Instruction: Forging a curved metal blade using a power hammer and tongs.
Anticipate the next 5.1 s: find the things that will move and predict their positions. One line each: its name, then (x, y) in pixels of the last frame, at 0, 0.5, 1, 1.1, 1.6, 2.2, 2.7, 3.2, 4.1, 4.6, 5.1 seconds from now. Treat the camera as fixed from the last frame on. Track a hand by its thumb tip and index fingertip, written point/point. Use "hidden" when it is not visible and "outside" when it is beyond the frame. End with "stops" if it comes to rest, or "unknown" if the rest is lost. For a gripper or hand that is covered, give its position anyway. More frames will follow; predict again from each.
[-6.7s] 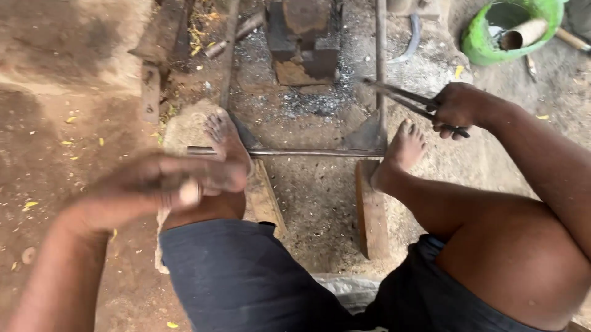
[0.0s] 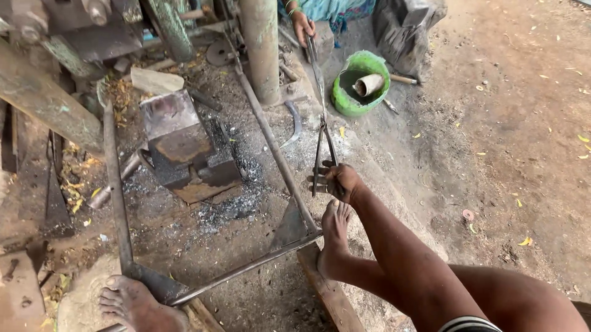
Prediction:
long black iron tongs: (324, 152) (324, 144) (328, 149) (330, 147) (286, 146) (244, 166) (236, 175) (235, 172) (227, 178) (223, 171) (214, 176)
curved sickle blade with pointed tang: (321, 90) (321, 90) (314, 102) (319, 101) (238, 97) (154, 139) (149, 130) (150, 130) (149, 133) (141, 132) (148, 147)
right hand: (327, 177)/(320, 165) (328, 165)/(317, 155) (332, 151)/(319, 154) (333, 153)/(320, 155) (304, 177)/(308, 180) (274, 197)/(273, 194) (263, 202)/(274, 205) (262, 201)/(265, 198) (259, 199)/(263, 193) (248, 193)/(257, 194) (247, 202)/(252, 195)

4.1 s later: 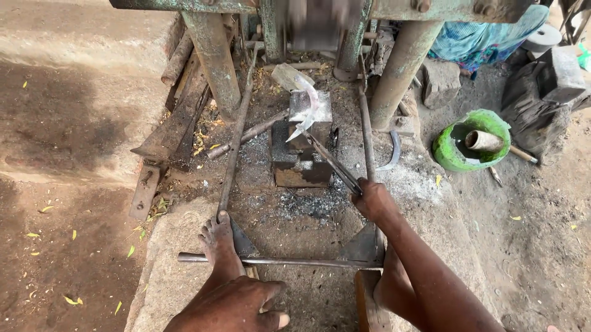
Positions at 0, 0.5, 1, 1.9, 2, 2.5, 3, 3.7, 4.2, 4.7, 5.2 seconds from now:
long black iron tongs: (334, 166) (335, 159) (324, 161) (318, 180) (317, 183) (322, 196) (335, 180) (333, 173) (332, 171) (332, 164) (336, 162)
curved sickle blade with pointed tang: (314, 106) (311, 103) (307, 115) (312, 120) (312, 125) (315, 133) (305, 119) (302, 109) (304, 117) (308, 104) (310, 102)
left hand: (285, 319)/(274, 292) (287, 325)/(276, 289) (290, 325)/(281, 290) (310, 244)/(299, 239) (317, 217)/(303, 211) (334, 221)/(331, 229) (316, 187)/(318, 199) (320, 176)/(321, 185) (341, 179)/(339, 192) (341, 176)/(341, 181) (344, 179)/(345, 184)
right hand: (354, 194)/(358, 191) (348, 185)/(353, 190) (343, 192)/(347, 190) (334, 216)/(336, 216) (336, 221)/(336, 220) (340, 235)/(341, 230) (331, 200)/(324, 205) (332, 194)/(327, 195) (335, 189)/(326, 190) stops

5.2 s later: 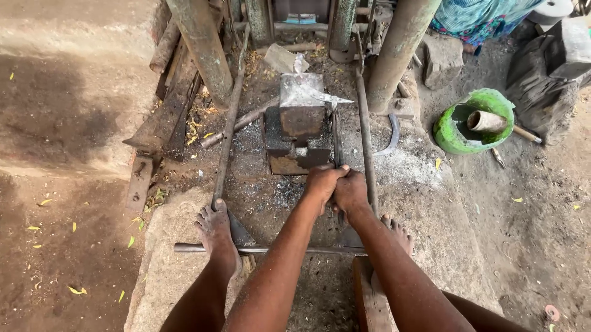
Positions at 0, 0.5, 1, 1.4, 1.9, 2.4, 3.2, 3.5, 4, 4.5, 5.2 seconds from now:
long black iron tongs: (337, 152) (356, 163) (368, 175) (376, 185) (356, 169) (349, 166) (341, 156) (338, 149) (346, 156) (356, 163) (371, 180)
curved sickle blade with pointed tang: (309, 90) (316, 101) (321, 115) (318, 121) (310, 113) (308, 109) (300, 99) (305, 96) (303, 101) (308, 109) (307, 120)
left hand: (346, 170)/(347, 175) (367, 179)/(370, 186) (385, 197)/(387, 206) (396, 204)/(398, 209) (371, 194)/(375, 199) (364, 188)/(367, 194) (352, 173)/(354, 178) (349, 166)/(349, 175) (359, 175)/(360, 181) (374, 179)/(378, 185) (394, 195)/(396, 202)
right hand: (334, 177)/(330, 184) (353, 189)/(354, 199) (372, 207)/(372, 216) (381, 217)/(381, 221) (360, 204)/(361, 211) (351, 199)/(351, 207) (339, 182)/(339, 190) (336, 177)/(333, 187) (346, 186)/(346, 196) (359, 195)/(362, 205) (379, 211)/(382, 219)

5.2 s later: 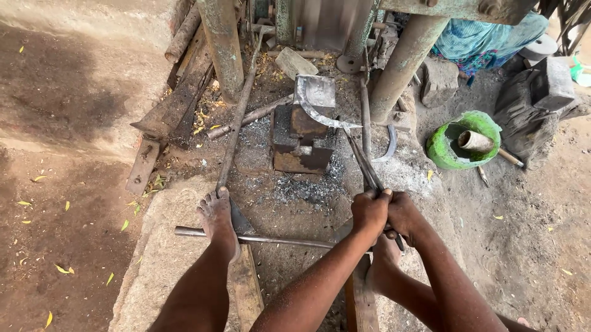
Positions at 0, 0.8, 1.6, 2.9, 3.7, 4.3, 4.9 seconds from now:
long black iron tongs: (368, 175) (358, 167) (346, 157) (343, 146) (359, 161) (377, 173) (390, 185)
curved sickle blade with pointed tang: (315, 115) (321, 111) (317, 101) (322, 89) (331, 103) (336, 112) (335, 120)
left hand: (388, 190)/(389, 197) (374, 188)/(376, 195) (358, 177)/(359, 182) (348, 163)/(345, 170) (369, 180)/(371, 188) (394, 190)/(394, 197) (410, 201)/(411, 208)
right hand: (374, 203)/(376, 212) (362, 199)/(363, 208) (346, 186)/(347, 197) (338, 172)/(334, 179) (357, 190)/(355, 197) (378, 201)/(379, 210) (396, 215)/(394, 222)

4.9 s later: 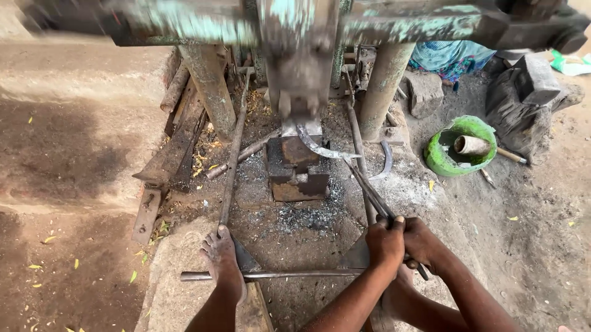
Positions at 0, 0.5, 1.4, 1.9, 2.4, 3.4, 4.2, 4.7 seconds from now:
long black iron tongs: (379, 205) (357, 194) (339, 183) (342, 179) (340, 184) (350, 188) (359, 193) (341, 182)
curved sickle blade with pointed tang: (316, 148) (303, 142) (293, 133) (302, 132) (296, 135) (296, 139) (308, 140) (298, 132)
left hand: (400, 218)/(403, 226) (376, 209)/(378, 215) (354, 196)/(356, 200) (354, 198)/(356, 202) (354, 200)/(356, 206) (369, 203)/(372, 210) (379, 211)/(381, 219) (355, 200)/(357, 208)
right hand: (389, 234)/(390, 242) (365, 223)/(366, 231) (347, 207)/(344, 216) (348, 208)/(343, 214) (346, 210)/(343, 219) (359, 216)/(360, 226) (368, 224)/(369, 233) (347, 209)/(346, 219)

